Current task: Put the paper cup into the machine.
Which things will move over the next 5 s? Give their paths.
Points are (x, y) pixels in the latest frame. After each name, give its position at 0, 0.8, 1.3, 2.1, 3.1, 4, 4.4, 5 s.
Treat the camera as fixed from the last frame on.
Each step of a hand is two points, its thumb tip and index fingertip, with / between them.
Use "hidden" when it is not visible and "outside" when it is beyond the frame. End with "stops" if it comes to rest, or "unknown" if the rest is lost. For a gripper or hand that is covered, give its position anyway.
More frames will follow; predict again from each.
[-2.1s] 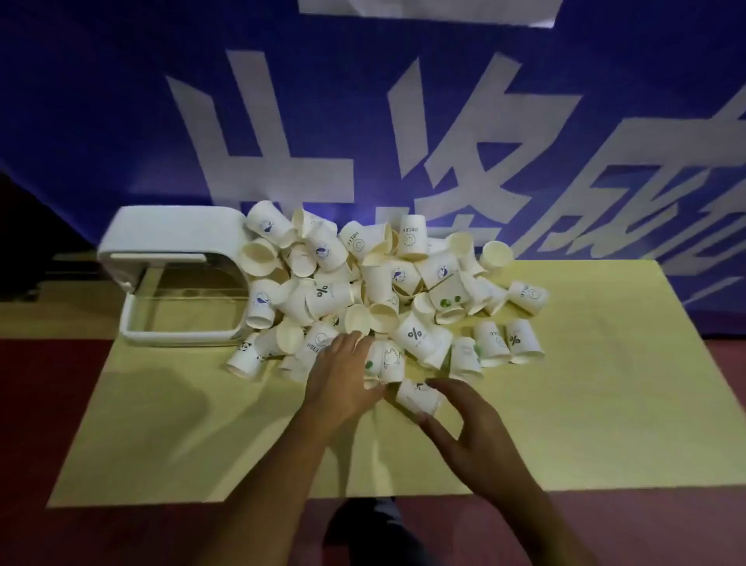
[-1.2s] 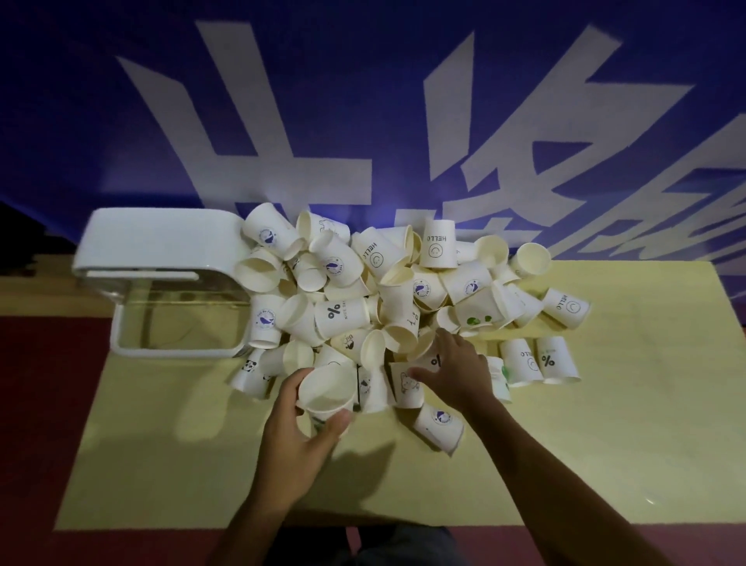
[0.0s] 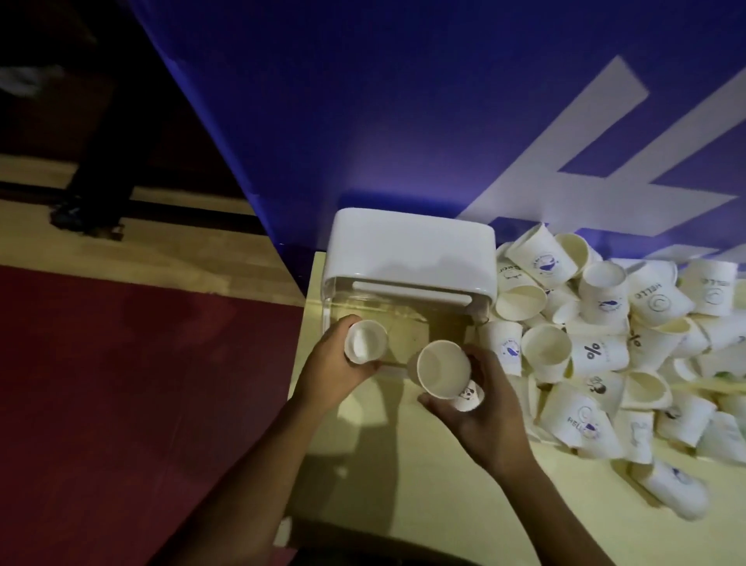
white paper cup with percent sign: (442, 370) (369, 340) (361, 340) (365, 338) (365, 338) (365, 338) hidden hidden
white paper cup with blue logo: (604, 293) (604, 293) (604, 293) (607, 302) (588, 324) (371, 366) (361, 339) (359, 341)
white HELLO smiley paper cup: (657, 295) (657, 295) (657, 295) (657, 295) (656, 297) (519, 376) (458, 373) (382, 342)
left hand: (383, 365)/(367, 326) (341, 334)/(350, 316) (347, 344)/(356, 322) (618, 316)/(651, 267) (646, 357)/(626, 301) (396, 401)/(371, 347) (374, 365)/(361, 324) (371, 364)/(348, 318)
right hand: (419, 405)/(454, 355) (352, 364)/(380, 318) (354, 362)/(371, 311) (618, 451)/(620, 433) (653, 324)/(684, 297) (513, 406)/(550, 354) (448, 402)/(480, 353) (366, 365)/(398, 313)

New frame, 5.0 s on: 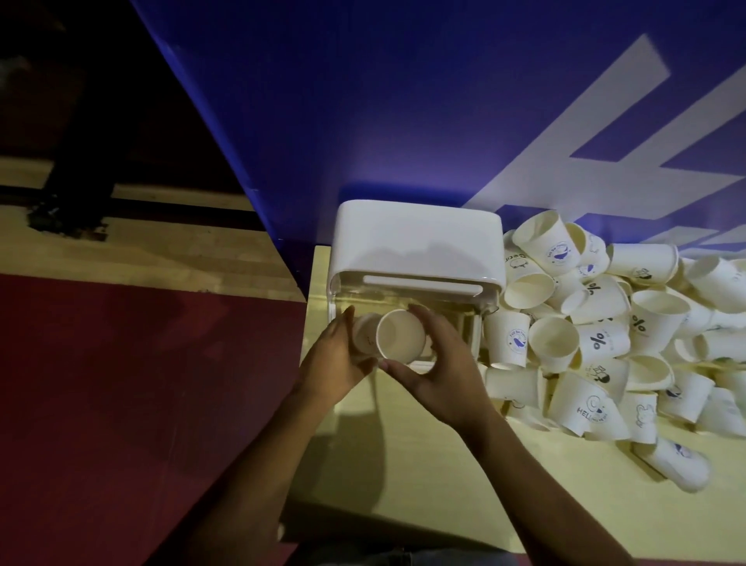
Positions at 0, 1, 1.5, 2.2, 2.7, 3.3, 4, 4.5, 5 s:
white HELLO smiley paper cup: (395, 336) (369, 334) stops
white paper cup with blue logo: (548, 243) (548, 243) (548, 243) (552, 241) (549, 242) (571, 247) (624, 305) (425, 363) (317, 368)
white HELLO smiley paper cup: (719, 282) (719, 282) (719, 282) (719, 282) (719, 282) (725, 283) outside (538, 366) (390, 341)
left hand: (381, 358)/(354, 312) (362, 345)/(366, 315) (486, 361)/(478, 325) (576, 230)/(518, 227) (574, 242)/(522, 234) (604, 252)/(557, 238) (653, 331)/(630, 284) (449, 389)/(420, 343) (334, 394)/(308, 349)
right hand: (382, 361)/(410, 307) (364, 354)/(369, 307) (498, 389)/(492, 370) (694, 428)/(694, 414) outside (726, 315)/outside outside (521, 400)/(547, 330) (366, 370)/(393, 312)

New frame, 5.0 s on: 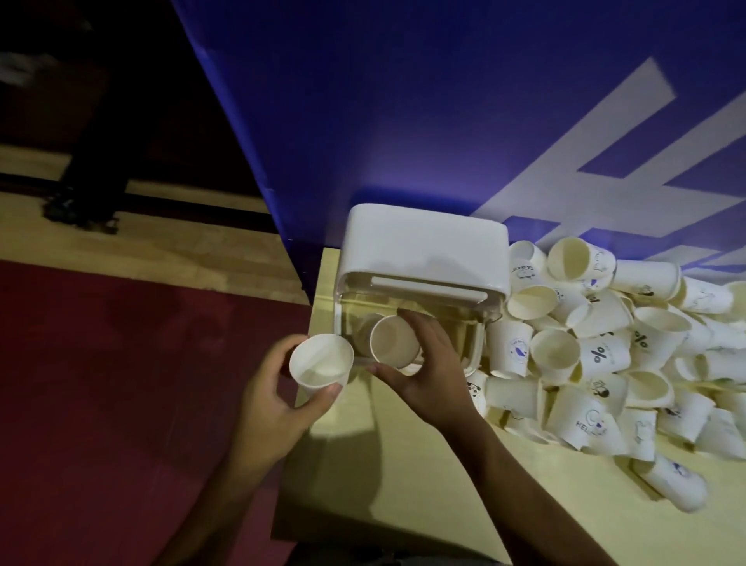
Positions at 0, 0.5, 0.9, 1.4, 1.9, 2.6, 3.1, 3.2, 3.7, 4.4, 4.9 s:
white paper cup with blue logo: (322, 363) (328, 367) (372, 340) (376, 333) (373, 333) (375, 334) (375, 334) (375, 334) (375, 334) (375, 334) hidden
white HELLO smiley paper cup: (394, 341) (374, 334) hidden hidden hidden hidden hidden hidden hidden hidden hidden
white paper cup with cartoon animal: (582, 261) (582, 261) (582, 261) (582, 261) (582, 261) (582, 261) (583, 264) (585, 264) (633, 321) (537, 351) (371, 340)
white paper cup with small dark print: (659, 335) (659, 335) (659, 335) (659, 335) (659, 335) (659, 335) (659, 335) (659, 335) (660, 325) (669, 350) (493, 363)
left hand: (338, 388)/(315, 343) (345, 395)/(326, 345) (391, 364)/(369, 319) (392, 353)/(375, 314) (392, 352)/(371, 316) (591, 353)/(577, 302) (581, 287)/(572, 245) (585, 288)/(578, 244) (679, 346)/(647, 291) (579, 381)/(543, 323) (395, 367)/(364, 318)
right hand: (369, 368)/(399, 313) (352, 357)/(378, 312) (398, 342)/(400, 319) (383, 346)/(392, 318) (386, 342)/(393, 308) (585, 412)/(580, 396) (709, 438)/(706, 427) (719, 429)/(720, 418) (654, 327)/(674, 305) (664, 373)/(694, 325) (481, 389)/(511, 341)

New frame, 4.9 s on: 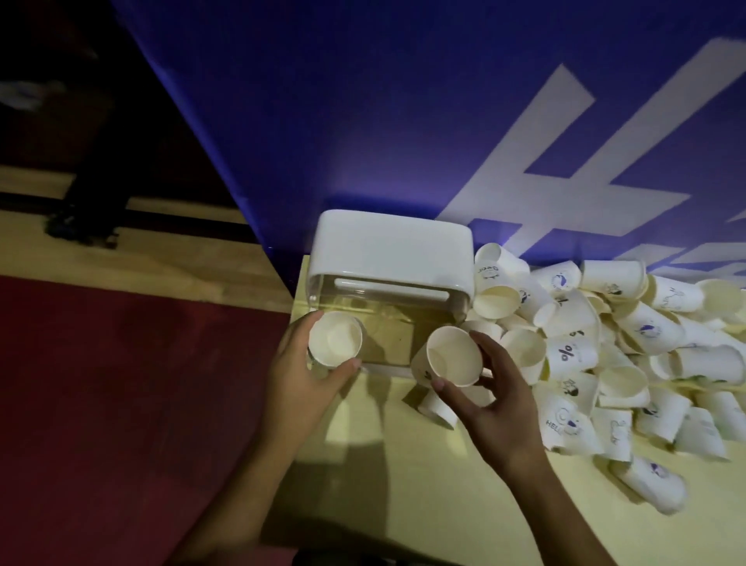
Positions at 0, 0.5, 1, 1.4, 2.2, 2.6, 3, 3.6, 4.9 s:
white paper cup with small dark print: (449, 358) (404, 346) (345, 333) (343, 335) (340, 336) (340, 336) (340, 336) (340, 336) hidden
white paper cup: (523, 352) (523, 352) (523, 352) (523, 352) (523, 352) (527, 357) (569, 360) (637, 353) (356, 339)
white paper cup with green print: (709, 364) (709, 364) (709, 364) (709, 364) (709, 364) (709, 364) (709, 364) (707, 364) (444, 359)
left hand: (357, 365)/(327, 317) (358, 355)/(345, 312) (314, 332)/(321, 310) (325, 337)/(329, 315) (516, 379)/(515, 332) (522, 376)/(528, 325) (592, 385)/(566, 328) (675, 377)/(622, 323) (377, 360)/(352, 316)
right hand: (435, 383)/(466, 336) (386, 370)/(421, 328) (330, 356)/(358, 311) (341, 358)/(353, 310) (501, 423)/(502, 403) (625, 472)/(622, 457) outside (742, 351)/(715, 372) (428, 384)/(457, 341)

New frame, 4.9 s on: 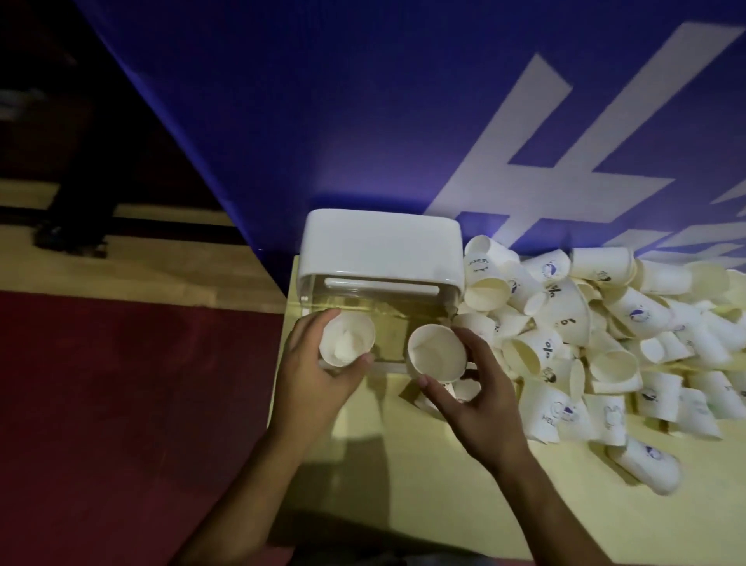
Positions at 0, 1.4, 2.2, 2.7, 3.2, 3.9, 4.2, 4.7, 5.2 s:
white paper cup with green print: (436, 354) (334, 332) (332, 333) (332, 333) (332, 333) (332, 333) (332, 333) (332, 333) hidden
white paper cup with percent sign: (537, 350) (537, 350) (537, 350) (537, 350) (548, 348) (597, 344) (592, 345) (487, 352) (330, 335)
white paper cup with blue logo: (638, 312) (638, 312) (638, 312) (638, 312) (638, 312) (635, 315) (674, 322) (579, 356) (419, 348)
left hand: (369, 358)/(342, 315) (314, 335)/(322, 315) (348, 353)/(347, 331) (551, 377)/(531, 332) (557, 375)/(537, 338) (638, 367)/(598, 316) (630, 370)/(594, 320) (521, 384)/(495, 328) (348, 361)/(323, 311)
right hand: (421, 379)/(448, 335) (326, 354)/(345, 307) (380, 374)/(389, 344) (548, 433)/(546, 416) (657, 432)/(653, 417) (648, 341)/(671, 311) (676, 345)/(706, 319) (569, 371)/(596, 324) (405, 366)/(431, 318)

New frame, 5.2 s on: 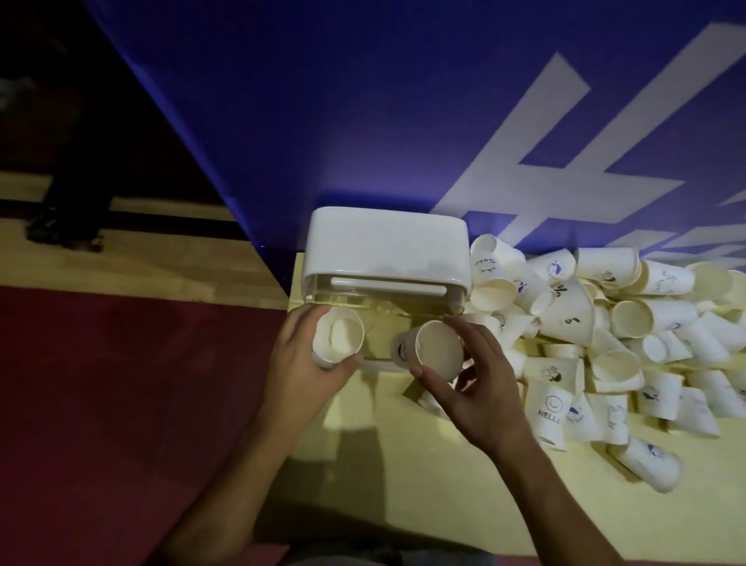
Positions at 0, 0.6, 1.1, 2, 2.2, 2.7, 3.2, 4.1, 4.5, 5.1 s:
white paper cup with blue logo: (429, 350) (395, 340) (341, 328) (334, 331) stops
white paper cup with blue logo: (483, 329) (483, 329) (483, 329) (483, 329) (483, 329) (481, 332) (541, 360) (579, 371) (484, 369) (292, 372)
white paper cup with faint print: (613, 358) (613, 358) (613, 358) (613, 358) (613, 358) (613, 358) (613, 358) (629, 353) (597, 364) (347, 324)
left hand: (356, 362)/(331, 311) (356, 359)/(336, 312) (309, 330)/(314, 307) (321, 337)/(316, 314) (384, 358)/(382, 335) (512, 350)/(467, 321) (566, 387)/(546, 342) (606, 404)/(584, 345) (505, 406)/(487, 346) (307, 404)/(278, 353)
right hand: (415, 369)/(441, 320) (375, 360)/(408, 313) (319, 348)/(347, 302) (345, 356)/(364, 313) (411, 386)/(414, 359) (563, 439)/(564, 423) (643, 377)/(671, 372) (615, 360)/(655, 362) (576, 380)/(627, 343) (321, 352)/(357, 298)

